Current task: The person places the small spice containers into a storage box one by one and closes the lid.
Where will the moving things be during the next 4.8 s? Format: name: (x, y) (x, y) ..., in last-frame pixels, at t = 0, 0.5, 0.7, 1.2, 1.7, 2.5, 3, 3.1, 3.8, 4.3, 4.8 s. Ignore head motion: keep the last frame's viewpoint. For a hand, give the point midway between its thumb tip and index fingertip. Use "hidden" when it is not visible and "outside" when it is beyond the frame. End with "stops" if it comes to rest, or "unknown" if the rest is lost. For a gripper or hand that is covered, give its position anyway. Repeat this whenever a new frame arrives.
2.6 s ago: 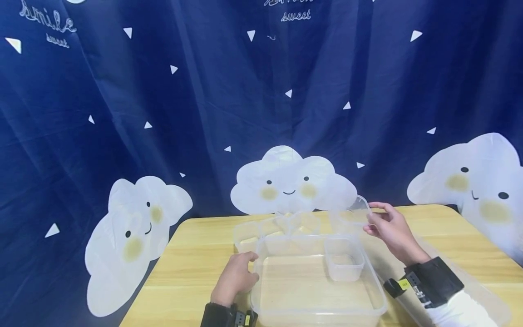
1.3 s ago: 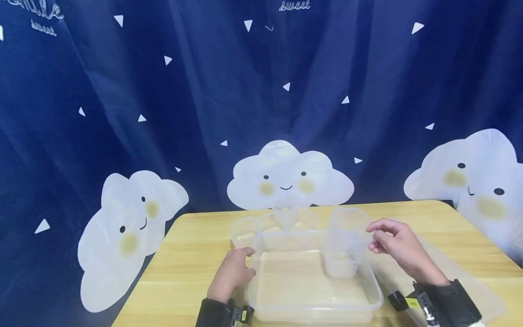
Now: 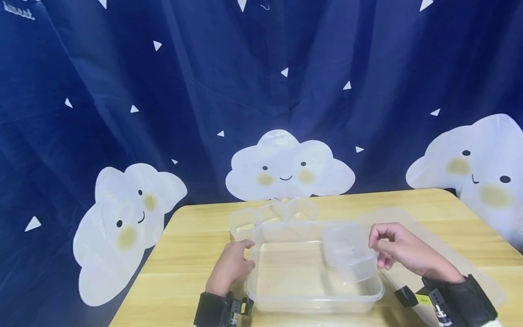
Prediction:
small clear plastic spice container: (351, 255) (355, 264) (354, 266) (351, 270) (347, 273) (347, 275) (347, 275) (347, 276) (351, 274) stops
right hand: (374, 250) (374, 256) (372, 258) (374, 273) (374, 284) (372, 291) (373, 290) (373, 291) (374, 289) (362, 239) (360, 233)

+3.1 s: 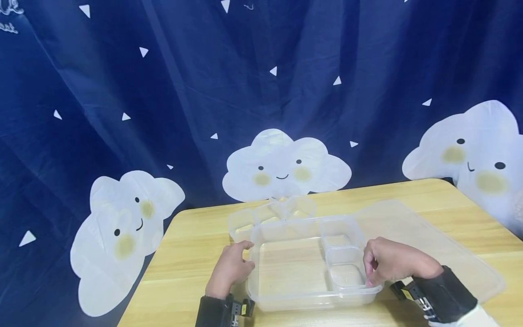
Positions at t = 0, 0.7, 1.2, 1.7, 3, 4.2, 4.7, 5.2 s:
left hand: (250, 255) (250, 255) (250, 255) (249, 253) (225, 233) (227, 238) (222, 236) (218, 234)
right hand: (370, 286) (372, 285) (358, 234) (357, 228) (358, 233) stops

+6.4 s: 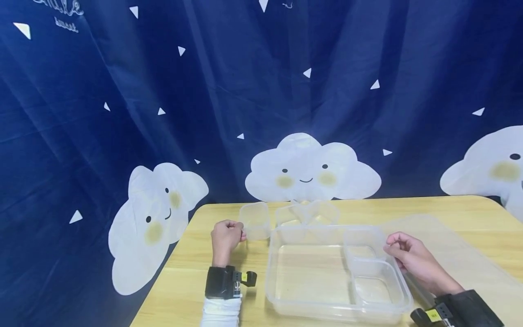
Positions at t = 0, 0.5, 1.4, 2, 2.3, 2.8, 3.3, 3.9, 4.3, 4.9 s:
small clear plastic spice container: (255, 222) (256, 221) (255, 217) (257, 216) (258, 216) (262, 217) (265, 218) (270, 220) (272, 221) (278, 223)
left hand: (239, 227) (239, 225) (239, 222) (240, 220) (241, 219) (245, 221) (247, 221) (252, 223) (254, 225) (258, 228)

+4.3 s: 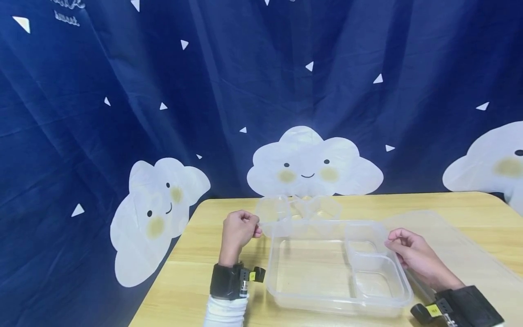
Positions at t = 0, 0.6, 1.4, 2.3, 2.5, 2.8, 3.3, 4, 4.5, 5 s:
small clear plastic spice container: (274, 216) (279, 219) (284, 221) (285, 224) (285, 226) (287, 228) (288, 230) (289, 238) stops
left hand: (255, 220) (259, 223) (264, 226) (266, 227) (266, 229) (269, 230) (270, 232) (271, 237) stops

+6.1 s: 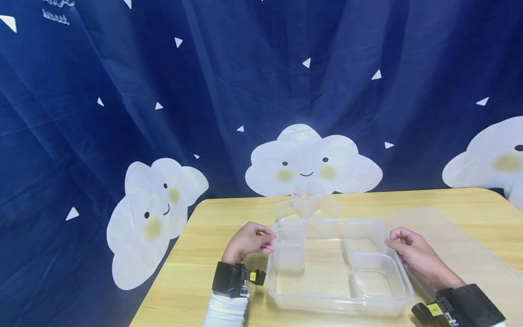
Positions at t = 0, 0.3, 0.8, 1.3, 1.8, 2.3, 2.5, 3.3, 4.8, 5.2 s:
left hand: (273, 240) (275, 243) (274, 251) (281, 248) (290, 259) (287, 246) (283, 236) (276, 224) (273, 207) (274, 212)

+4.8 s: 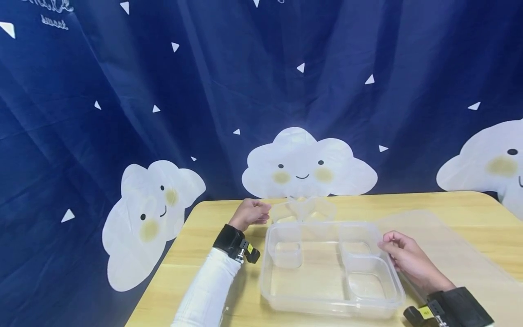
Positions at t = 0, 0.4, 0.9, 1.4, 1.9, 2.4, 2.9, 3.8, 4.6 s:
small clear plastic spice container: (284, 214) (284, 216) (284, 217) (285, 216) (284, 216) (283, 214) (282, 212) (279, 208) (277, 204)
left hand: (268, 209) (269, 214) (272, 220) (273, 220) (272, 218) (270, 216) (268, 214) (263, 207) (260, 202)

